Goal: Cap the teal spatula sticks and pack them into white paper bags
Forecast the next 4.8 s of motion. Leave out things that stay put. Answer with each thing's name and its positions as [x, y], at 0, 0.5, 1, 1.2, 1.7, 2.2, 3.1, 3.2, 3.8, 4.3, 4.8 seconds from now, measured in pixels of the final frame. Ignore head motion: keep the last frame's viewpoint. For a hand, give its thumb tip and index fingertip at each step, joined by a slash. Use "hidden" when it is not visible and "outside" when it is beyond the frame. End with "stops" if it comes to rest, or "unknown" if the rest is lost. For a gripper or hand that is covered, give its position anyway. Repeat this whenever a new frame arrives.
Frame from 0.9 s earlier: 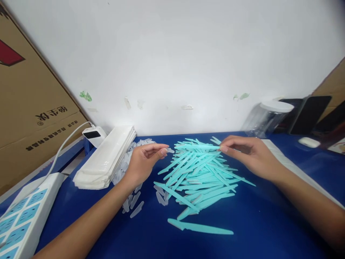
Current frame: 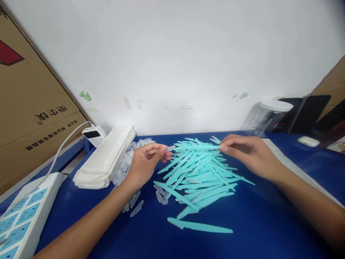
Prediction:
teal spatula stick: [198, 147] [198, 147] [199, 144] [197, 148] [194, 154] [226, 137] hidden hidden hidden hidden hidden
translucent plastic cap: [170, 148] [170, 148] [170, 148] [170, 150] [176, 154] [212, 135] hidden hidden hidden hidden hidden
teal spatula stick: hidden hidden hidden hidden hidden hidden [198, 159] [198, 159] [203, 142] [201, 143] [199, 143]
translucent plastic cap: hidden hidden hidden hidden hidden [156, 153] [158, 153] [158, 153] [162, 165] [162, 155] [161, 146]
left hand: [169, 146]/[169, 150] [169, 147]/[169, 150] [169, 147]/[169, 150] [170, 147]/[169, 151] [173, 152]/[171, 156] [154, 147]/[151, 150] [156, 153]/[156, 155] [157, 153]/[157, 156] [166, 159]/[167, 160] [163, 160]/[162, 163] [161, 141]/[160, 144]
right hand: [219, 148]/[222, 154] [220, 147]/[223, 153] [222, 146]/[224, 152] [220, 148]/[224, 154] [215, 153]/[217, 159] [244, 140]/[246, 143] [212, 154]/[212, 155] [213, 154]/[214, 156] [224, 141]/[225, 145] [222, 142]/[224, 146] [220, 143]/[222, 148]

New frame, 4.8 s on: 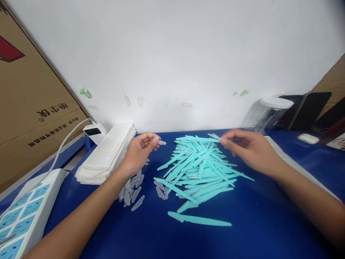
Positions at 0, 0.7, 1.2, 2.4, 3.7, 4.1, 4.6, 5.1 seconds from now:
teal spatula stick: [198, 140] [195, 142] [196, 142] [194, 150] [225, 143] hidden hidden hidden
translucent plastic cap: [161, 142] [167, 143] [169, 144] [176, 151] [212, 135] hidden hidden hidden
left hand: [162, 138]/[160, 140] [166, 142]/[162, 143] [167, 143]/[164, 144] [175, 152]/[171, 151] [153, 150]/[156, 151] [153, 148]/[155, 142] [148, 149]/[151, 147] [149, 146]/[154, 143]
right hand: [219, 139]/[221, 145] [217, 142]/[219, 148] [218, 142]/[220, 148] [213, 152]/[215, 155] [222, 151]/[227, 154] [215, 160]/[222, 163] [214, 162]/[221, 165] [217, 152]/[217, 149]

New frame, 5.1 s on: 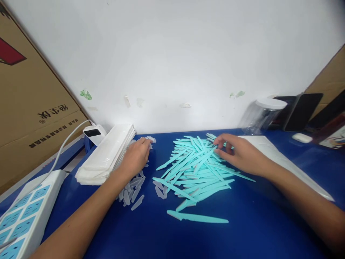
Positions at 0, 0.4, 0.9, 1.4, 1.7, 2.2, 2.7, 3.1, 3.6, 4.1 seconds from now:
teal spatula stick: [205, 156] [202, 159] [197, 144] [193, 148] [192, 151] [222, 133] [221, 141] hidden hidden hidden
translucent plastic cap: hidden [156, 143] [166, 145] [172, 151] [176, 152] [208, 134] [210, 135] hidden hidden hidden
teal spatula stick: hidden hidden hidden hidden hidden [208, 159] [208, 159] [208, 160] [205, 147] [205, 143]
left hand: [149, 147]/[153, 144] [156, 144]/[159, 145] [167, 145]/[165, 145] [172, 151]/[170, 151] [174, 153]/[171, 153] [157, 147]/[156, 149] [145, 147]/[149, 140] [148, 148]/[152, 147] [152, 150]/[149, 152] [151, 148]/[151, 151]
right hand: [215, 151]/[215, 149] [212, 153]/[212, 155] [216, 143]/[217, 149] [212, 147]/[215, 154] [209, 152]/[211, 158] [239, 132]/[241, 137] [225, 149]/[222, 145] [218, 154]/[219, 155] [222, 148]/[223, 147] [222, 142]/[224, 145]

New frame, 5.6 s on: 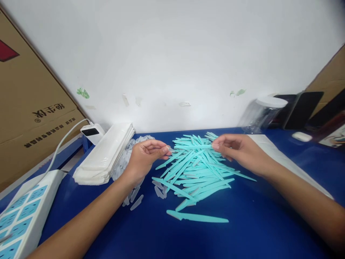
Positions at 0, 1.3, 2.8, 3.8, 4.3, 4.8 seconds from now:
teal spatula stick: [193, 147] [222, 133] hidden hidden hidden hidden
translucent plastic cap: [170, 149] [209, 131] hidden hidden hidden hidden
teal spatula stick: hidden hidden [207, 130] [200, 144] stops
left hand: [172, 148]/[166, 147] [165, 146]/[164, 147] [149, 151]/[148, 151] [165, 158]/[166, 154] [169, 161]/[172, 160] [159, 156]/[159, 158]
right hand: [212, 148]/[214, 150] [234, 132]/[238, 136] [221, 132]/[226, 137] [215, 139]/[217, 140] stops

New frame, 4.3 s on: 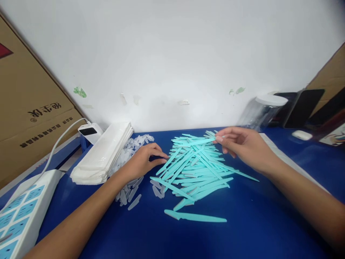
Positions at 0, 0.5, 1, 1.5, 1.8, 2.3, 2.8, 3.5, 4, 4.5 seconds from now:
teal spatula stick: [198, 142] [197, 142] [195, 143] [195, 144] [193, 144] [190, 148] [192, 141] [228, 139] hidden hidden
translucent plastic cap: hidden [159, 153] [160, 145] [164, 148] [170, 149] [174, 149] [175, 141] hidden hidden hidden
left hand: [167, 160]/[170, 159] [157, 155]/[157, 157] [162, 147]/[166, 141] [166, 147]/[165, 144] [170, 148]/[168, 145] [172, 150]/[169, 148] [171, 150]/[169, 144] [149, 145]/[151, 143] [152, 148]/[151, 150] [151, 147]/[150, 151]
right hand: [214, 137]/[216, 138] [213, 137]/[216, 139] [214, 137]/[215, 138] [214, 138]/[215, 139] [214, 140]/[214, 140] [208, 148]/[210, 147] [214, 140]/[215, 140] [228, 141]/[232, 142] [219, 173]/[224, 167] [227, 170]/[237, 170]

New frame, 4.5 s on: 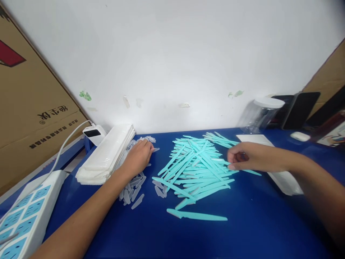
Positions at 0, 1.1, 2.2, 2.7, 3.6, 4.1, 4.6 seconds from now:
teal spatula stick: [243, 169] [222, 141] [195, 153] [196, 156] [198, 164] [229, 140] hidden
translucent plastic cap: [156, 150] [158, 153] [176, 152] [181, 155] [184, 163] [218, 134] hidden
left hand: [153, 148]/[152, 152] [161, 154]/[160, 153] [175, 153]/[171, 150] [181, 158]/[175, 157] [186, 165]/[182, 162] [158, 151]/[157, 149] [154, 150]/[155, 146]
right hand: [227, 170]/[237, 170] [217, 142]/[221, 146] [208, 152]/[212, 163] [206, 156]/[211, 168] [201, 167]/[199, 172] [228, 140]/[226, 139] [206, 158]/[213, 160]

